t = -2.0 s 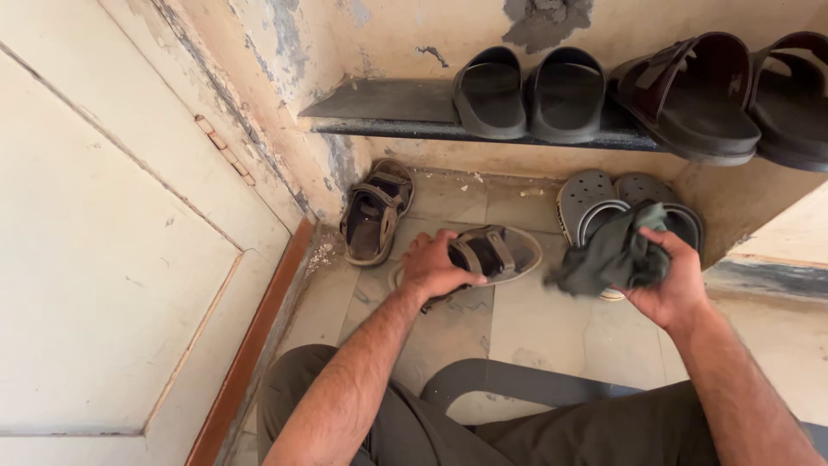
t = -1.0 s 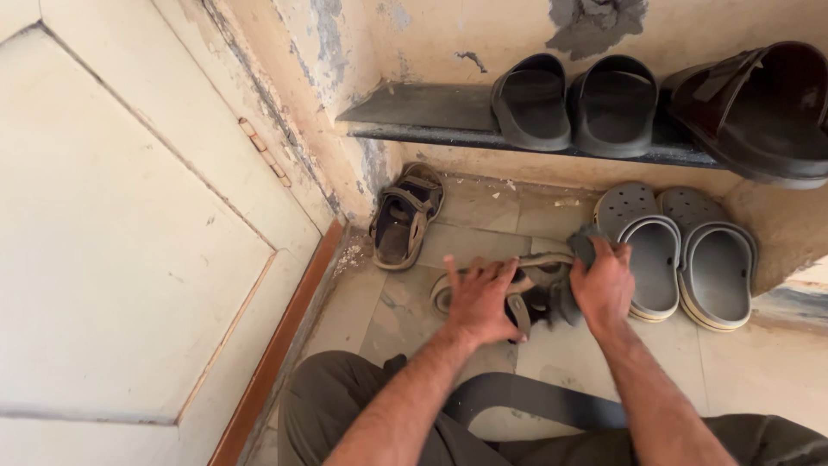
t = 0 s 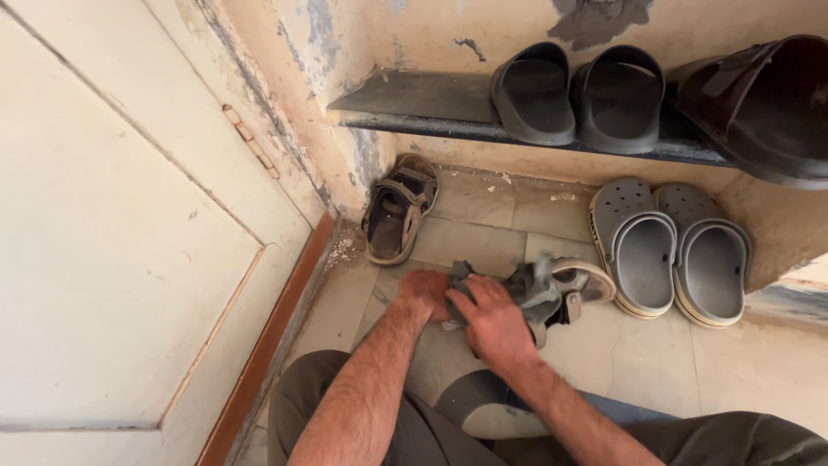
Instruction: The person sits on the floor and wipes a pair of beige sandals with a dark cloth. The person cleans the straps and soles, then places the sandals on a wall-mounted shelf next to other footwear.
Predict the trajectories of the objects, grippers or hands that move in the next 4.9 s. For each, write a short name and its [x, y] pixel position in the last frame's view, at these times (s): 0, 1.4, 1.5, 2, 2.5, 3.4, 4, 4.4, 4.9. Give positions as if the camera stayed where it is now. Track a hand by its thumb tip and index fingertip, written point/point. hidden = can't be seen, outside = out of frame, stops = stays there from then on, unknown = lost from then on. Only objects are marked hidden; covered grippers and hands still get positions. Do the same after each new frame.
beige strap sandal: [528, 298] [538, 294] [537, 292] [516, 302] [526, 293] [523, 299] [528, 297] [483, 258] [483, 271]
dark green cloth: [511, 287] [450, 274] [469, 271] [564, 270] [588, 253] [529, 264] [596, 303] [526, 349] [542, 298]
left hand: [460, 315]/[441, 299] [457, 316]/[451, 294] [457, 315]/[448, 296] [462, 322]/[449, 289] [481, 317]/[474, 269] [489, 311]/[469, 275] [490, 307]/[465, 276] [465, 287]/[437, 283] [463, 284]/[480, 244]
right hand: [479, 314]/[457, 287] [479, 330]/[448, 294] [501, 313]/[478, 287] [581, 284]/[569, 254] [597, 269]/[599, 232] [544, 286]/[541, 248] [616, 301]/[652, 266] [549, 330]/[552, 315] [563, 260]/[557, 248]

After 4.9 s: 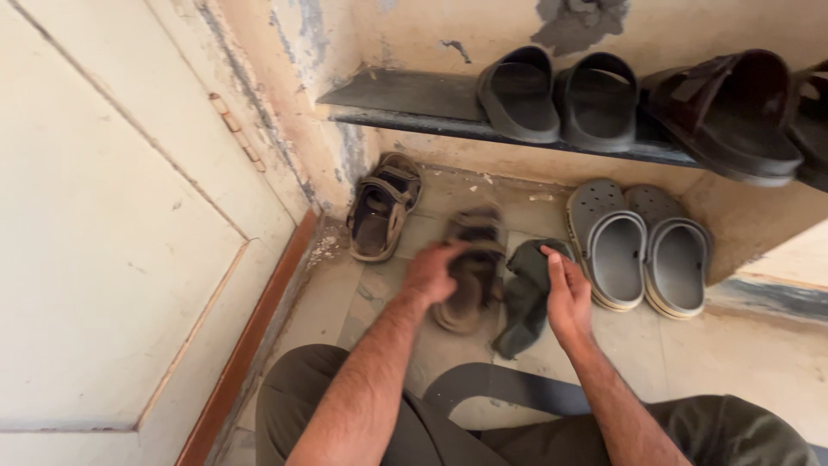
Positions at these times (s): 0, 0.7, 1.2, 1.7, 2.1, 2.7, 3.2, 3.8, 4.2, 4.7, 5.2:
beige strap sandal: [471, 269] [526, 307] [529, 304] [526, 305] [529, 304] [540, 340] [534, 339] [533, 340] [530, 339] [507, 325] [513, 324]
dark green cloth: [528, 295] [577, 310] [548, 292] [563, 317] [565, 322] [543, 275] [546, 286] [576, 334] [575, 340] [580, 358] [598, 354]
left hand: [451, 283]/[468, 243] [524, 292]/[503, 267] [536, 295]/[511, 254] [533, 298]/[503, 256] [538, 299]/[512, 256] [534, 326]/[532, 282] [522, 317]/[523, 296] [522, 322]/[528, 308] [523, 323]/[526, 309] [504, 309]/[501, 288] [496, 299]/[502, 287]
right hand: [549, 257]/[542, 247] [525, 300]/[527, 277] [546, 293]/[553, 279] [555, 290]/[562, 283] [566, 290]/[577, 280] [545, 275]/[546, 257] [543, 277]/[541, 257] [565, 286]/[560, 276] [566, 286]/[559, 273] [569, 312]/[564, 294] [573, 305]/[561, 283]

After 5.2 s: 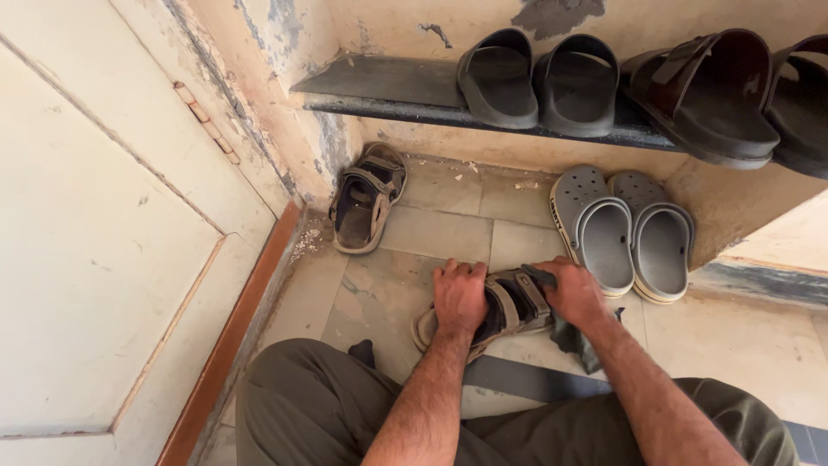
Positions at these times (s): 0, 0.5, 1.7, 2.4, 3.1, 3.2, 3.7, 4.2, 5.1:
beige strap sandal: [492, 308] [493, 306] [493, 293] [483, 291] [491, 293] [489, 290] [484, 278] [489, 270] [493, 268]
dark green cloth: [576, 334] [582, 326] [506, 358] [529, 305] [545, 334] [536, 341] [538, 354] [521, 271] [465, 279]
left hand: [474, 283]/[481, 271] [476, 286]/[482, 273] [466, 285]/[453, 266] [467, 280]/[446, 268] [483, 291]/[469, 249] [479, 284]/[463, 244] [484, 281]/[448, 251] [493, 268]/[474, 254] [457, 283]/[465, 269]
right hand: [551, 286]/[539, 266] [558, 281]/[544, 257] [539, 321]/[528, 311] [538, 279]/[536, 258] [522, 292]/[520, 262] [515, 306]/[515, 268] [545, 305]/[529, 293] [532, 265]/[526, 236] [490, 302]/[470, 271]

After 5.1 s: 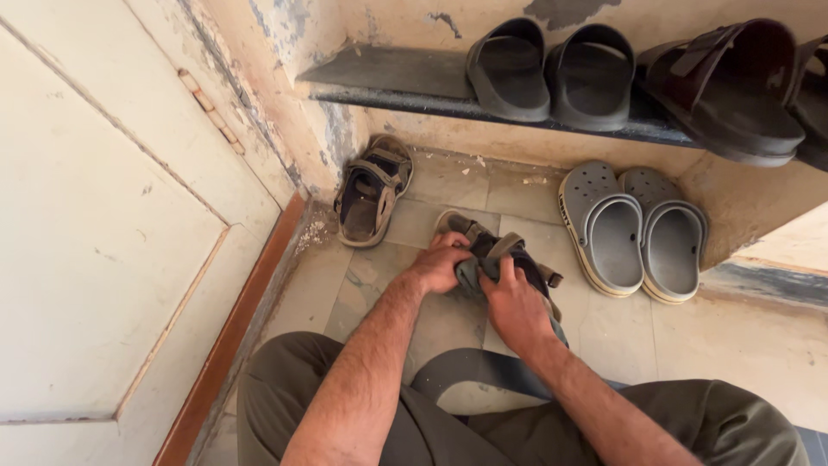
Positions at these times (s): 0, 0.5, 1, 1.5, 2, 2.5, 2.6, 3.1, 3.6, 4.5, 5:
dark green cloth: [474, 276] [486, 371] [460, 287] [473, 287] [524, 359] [526, 344] [542, 355] [541, 352] [517, 344] [577, 351] [573, 352]
left hand: [465, 279]/[473, 265] [473, 281]/[475, 266] [444, 258]/[467, 248] [462, 268]/[475, 253] [470, 272]/[473, 255] [483, 295]/[472, 257] [483, 295]/[473, 256] [480, 294]/[474, 254] [478, 294]/[472, 256] [483, 290]/[475, 258] [484, 289]/[477, 261]
right hand: [498, 299]/[479, 268] [511, 377]/[489, 360] [482, 308]/[474, 287] [493, 309]/[483, 283] [557, 370]/[532, 346] [535, 353]/[543, 341] [555, 364]/[558, 351] [566, 348]/[562, 342] [534, 339]/[527, 330] [593, 322]/[587, 309] [565, 317]/[584, 317]

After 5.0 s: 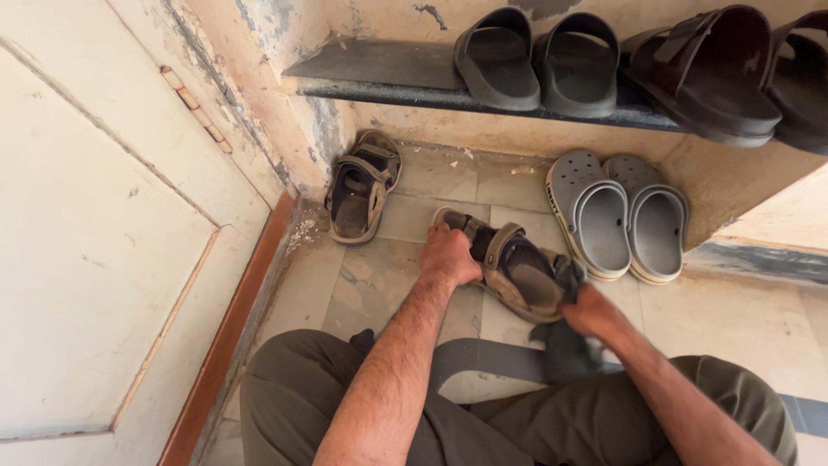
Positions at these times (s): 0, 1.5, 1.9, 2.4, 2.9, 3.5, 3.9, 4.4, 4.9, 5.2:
dark green cloth: [567, 334] [528, 320] [521, 322] [521, 323] [529, 322] [537, 323] [526, 323] [570, 356] [493, 325] [499, 332]
left hand: [478, 277]/[469, 250] [506, 313]/[473, 235] [503, 308]/[475, 234] [501, 311]/[475, 234] [501, 306]/[476, 235] [501, 302]/[480, 234] [499, 303]/[482, 237] [503, 287]/[486, 236] [496, 265]/[493, 248] [496, 256]/[491, 239]
right hand: [558, 300]/[576, 299] [530, 347]/[531, 337] [528, 337]/[530, 323] [523, 336]/[538, 326] [531, 333]/[556, 340] [530, 340]/[551, 355] [521, 338]/[543, 347] [514, 349]/[525, 334] [496, 297]/[492, 270] [500, 304]/[490, 289]

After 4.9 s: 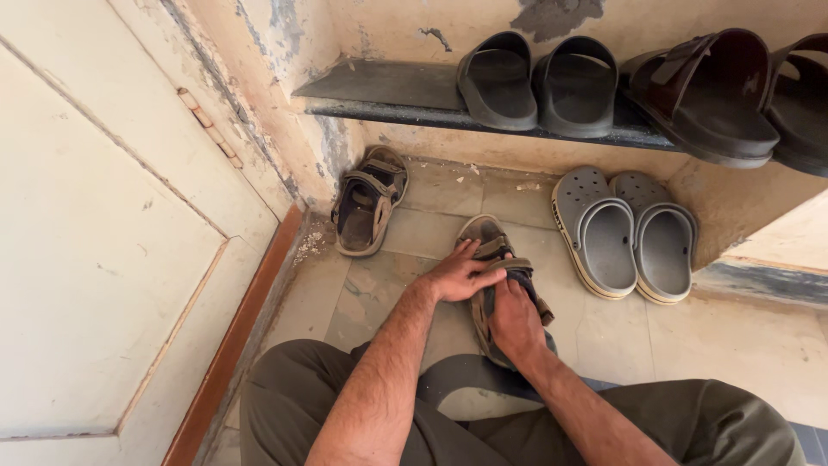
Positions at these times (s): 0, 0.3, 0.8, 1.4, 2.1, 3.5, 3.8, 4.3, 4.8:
beige strap sandal: [499, 282] [501, 282] [500, 280] [488, 270] [501, 277] [511, 283] [512, 283] [505, 296] [504, 298]
dark green cloth: [498, 339] [504, 346] [502, 330] [495, 315] [483, 322] [490, 376] [550, 368] [554, 337] [563, 340]
left hand: [502, 280]/[500, 262] [502, 270]/[497, 254] [502, 267]/[499, 256] [490, 267]/[494, 253] [490, 262]/[495, 249] [508, 319]/[491, 263] stops
right hand: [501, 311]/[498, 284] [505, 318]/[496, 303] [507, 307]/[502, 295] [512, 302]/[503, 274] [492, 317]/[478, 292] [512, 354]/[504, 353] [567, 333]/[582, 316] [544, 287]/[536, 280] [548, 280]/[560, 278]

